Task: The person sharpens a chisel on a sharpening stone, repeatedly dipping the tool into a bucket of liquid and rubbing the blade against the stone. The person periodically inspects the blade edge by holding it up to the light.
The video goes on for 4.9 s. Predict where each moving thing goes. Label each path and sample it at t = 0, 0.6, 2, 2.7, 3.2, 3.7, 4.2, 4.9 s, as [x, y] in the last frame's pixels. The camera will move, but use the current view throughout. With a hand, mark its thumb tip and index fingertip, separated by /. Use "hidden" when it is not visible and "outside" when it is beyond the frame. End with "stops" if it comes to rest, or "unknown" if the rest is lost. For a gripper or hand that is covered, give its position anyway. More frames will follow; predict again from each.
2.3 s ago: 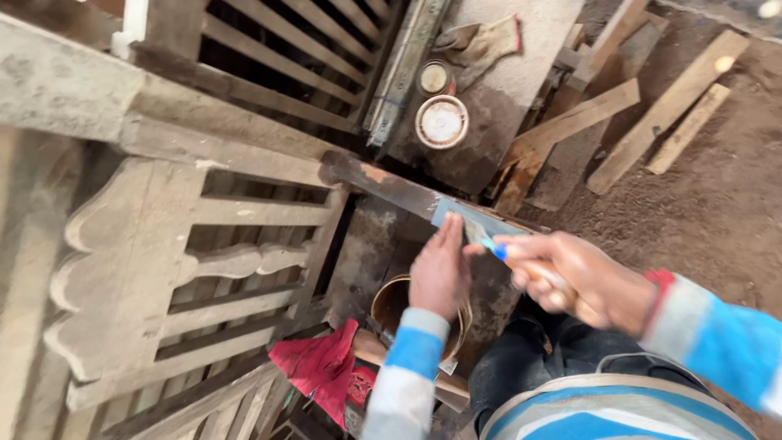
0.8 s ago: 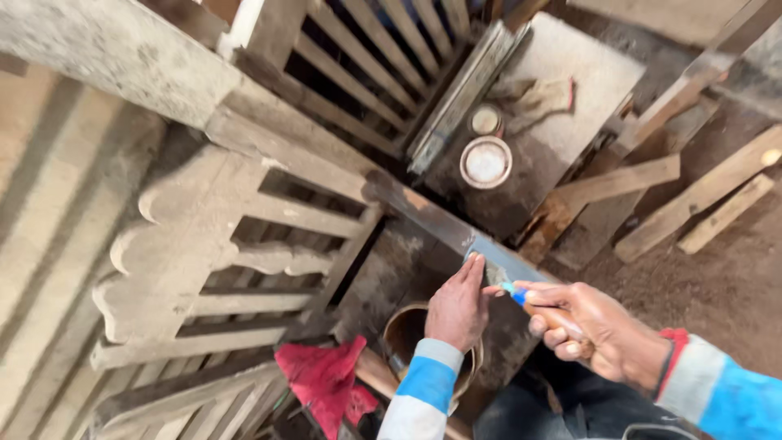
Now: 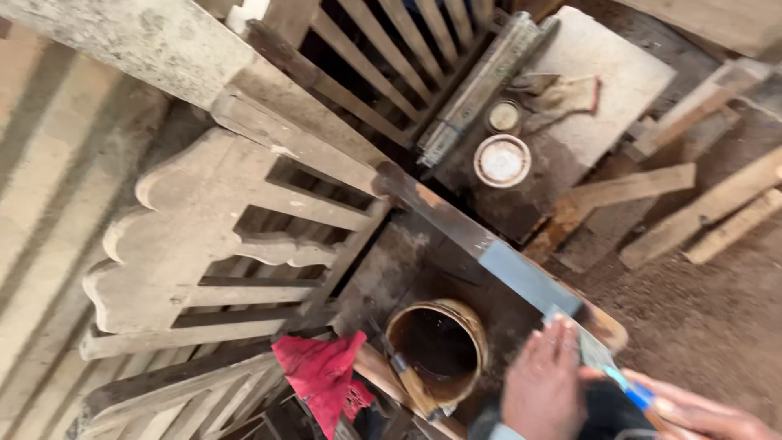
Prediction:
wood-handled chisel with blue collar: [624, 384] [629, 379] [581, 318] [585, 402] outside [522, 398] [506, 365] [539, 416]
left hand: [569, 367]/[559, 316] [580, 371]/[571, 315] [544, 313]/[536, 285] [477, 335]/[470, 294] [410, 382]/[448, 379] [445, 308]/[447, 310] [434, 341]/[446, 336] [425, 391]/[441, 367]
right hand: [621, 376]/[584, 362] [625, 358]/[595, 341] [611, 326]/[574, 317] [652, 419]/[565, 363] outside/[553, 412] unknown

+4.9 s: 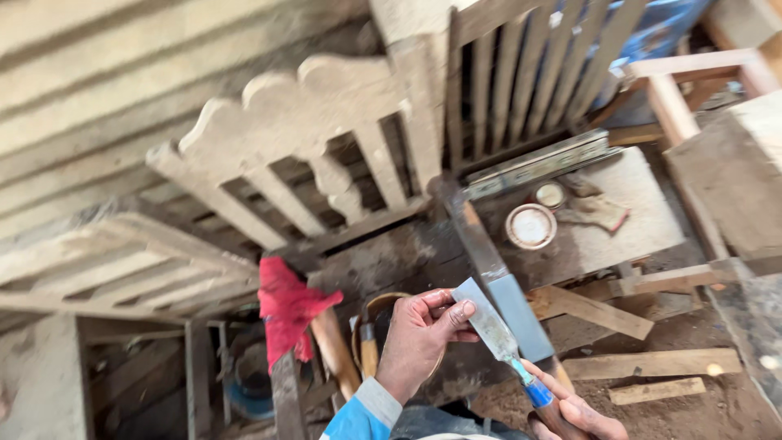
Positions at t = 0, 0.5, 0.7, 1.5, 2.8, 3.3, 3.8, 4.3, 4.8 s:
wood-handled chisel with blue collar: [523, 373] [561, 394] [564, 388] [560, 386] [552, 419] [558, 413] [564, 422] [558, 423] [556, 416]
left hand: [468, 307]/[478, 302] [533, 325]/[534, 290] [545, 340]/[532, 281] [547, 350]/[545, 300] [542, 333]/[550, 319] [515, 312]/[534, 305] [538, 334]/[540, 316] [546, 347]/[551, 319] [540, 345]/[544, 315]
right hand: [566, 404]/[516, 369] [597, 423]/[537, 378] [563, 421]/[555, 367] [535, 412]/[549, 365] [567, 439]/[513, 400] [584, 428]/[517, 394] [580, 420]/[511, 404] [569, 413]/[506, 419] [576, 405]/[504, 402]

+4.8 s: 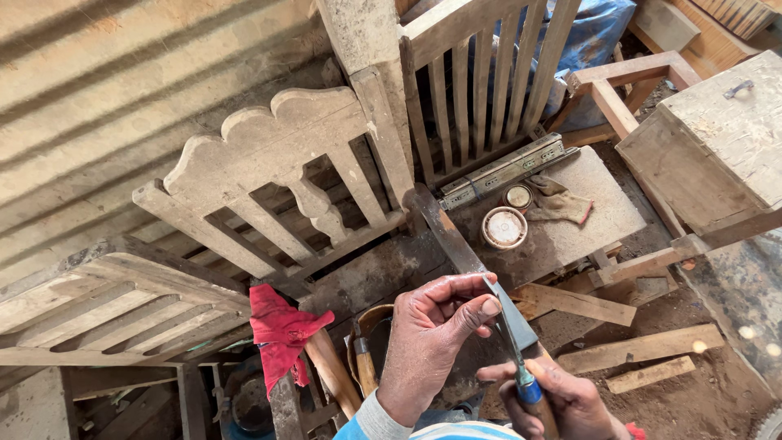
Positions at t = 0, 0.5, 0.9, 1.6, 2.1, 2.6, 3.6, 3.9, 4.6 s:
wood-handled chisel with blue collar: [522, 369] [528, 359] [547, 336] [539, 321] [541, 337] [544, 317] [548, 312] [543, 314] [561, 341]
left hand: [492, 301]/[496, 279] [484, 300]/[488, 272] [476, 294]/[481, 264] [465, 288]/[469, 260] [475, 292]/[470, 272] [458, 286]/[463, 268] [437, 275]/[456, 267] [450, 280]/[455, 272] [406, 327]/[413, 330]
right hand: [544, 363]/[484, 373] [555, 354]/[492, 360] [563, 327]/[520, 339] [560, 321]/[536, 320] [562, 330]/[521, 340] [569, 318]/[540, 312] [567, 313]/[551, 309] [563, 318]/[546, 310] [578, 368]/[575, 348]

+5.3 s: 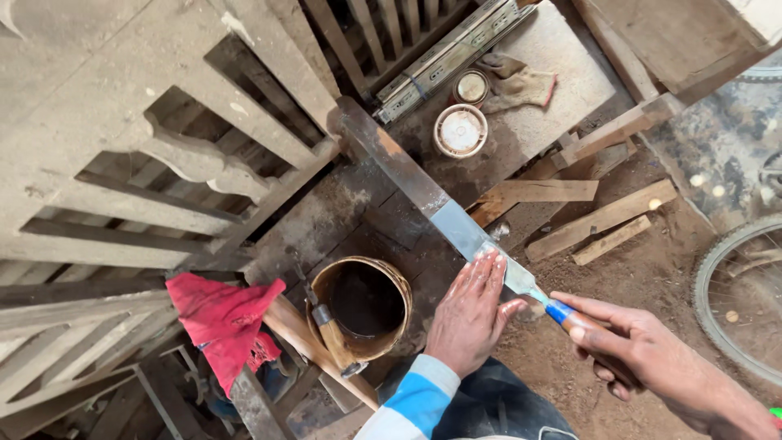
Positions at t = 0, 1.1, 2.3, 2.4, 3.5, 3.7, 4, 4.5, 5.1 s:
wood-handled chisel with blue collar: [544, 299] [529, 275] [518, 278] [539, 313] [557, 356] [510, 278] [537, 326] [531, 322] [536, 333]
left hand: [522, 303]/[499, 258] [506, 273]/[492, 237] [492, 276]/[486, 239] [514, 303]/[503, 264] [525, 336]/[512, 290] [484, 273]/[481, 237] [506, 312]/[492, 271] [509, 309]/[490, 271] [520, 324]/[490, 280]
right hand: [574, 334]/[557, 302] [560, 295]/[542, 280] [535, 298]/[518, 285] [562, 328]/[543, 311] [566, 372]/[554, 351] [533, 296]/[514, 286] [550, 336]/[529, 317] [549, 341]/[528, 319] [549, 359]/[538, 337]

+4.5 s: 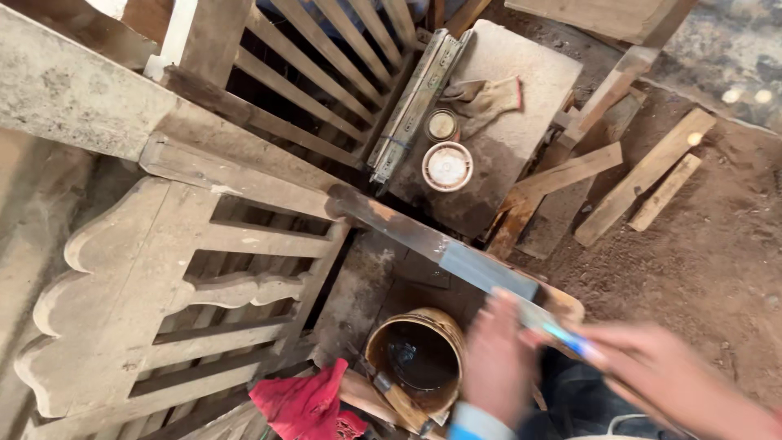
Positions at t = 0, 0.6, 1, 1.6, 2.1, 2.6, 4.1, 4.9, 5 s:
wood-handled chisel with blue collar: [560, 334] [572, 342] [535, 317] [594, 330] [581, 334] [548, 317] [528, 286] [605, 341] [545, 293]
left hand: [532, 327]/[504, 294] [549, 339]/[507, 302] [509, 316]/[490, 292] [551, 327]/[526, 286] [553, 325]/[520, 287] [532, 312]/[498, 280] [520, 289]/[490, 258] [563, 325]/[527, 287] [528, 304]/[502, 270]
right hand: [583, 349]/[559, 330] [596, 365]/[581, 342] [556, 323]/[536, 313] [600, 336]/[586, 326] [606, 338]/[587, 321] [581, 335]/[564, 315] [562, 303]/[551, 294] [616, 340]/[595, 318] [580, 307]/[563, 295]

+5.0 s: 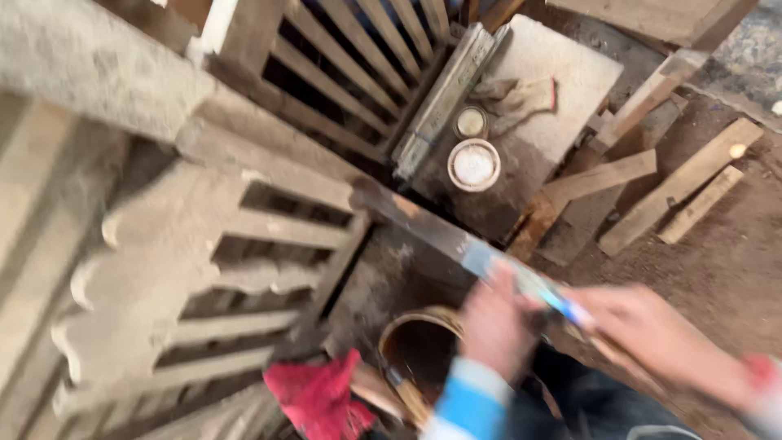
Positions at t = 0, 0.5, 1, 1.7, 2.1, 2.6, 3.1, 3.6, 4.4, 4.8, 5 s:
wood-handled chisel with blue collar: [556, 302] [573, 317] [604, 347] [540, 297] [586, 337] [591, 337] [623, 361] [627, 363] [523, 297] [594, 348] [519, 283]
left hand: [538, 312]/[513, 276] [542, 317]/[519, 279] [559, 335]/[536, 292] [515, 299]/[500, 262] [552, 324]/[524, 296] [551, 326]/[521, 291] [585, 343]/[549, 299] [596, 356]/[554, 311] [510, 296]/[486, 263] [553, 343]/[531, 301] [507, 285]/[482, 255]
right hand: [591, 319]/[573, 305] [587, 326]/[569, 306] [619, 352]/[598, 332] [571, 319]/[554, 307] [604, 347]/[585, 329] [608, 352]/[596, 333] [644, 376]/[625, 353] [641, 373]/[623, 349] [558, 312]/[542, 303] [614, 353]/[597, 334] [552, 297]/[538, 292]

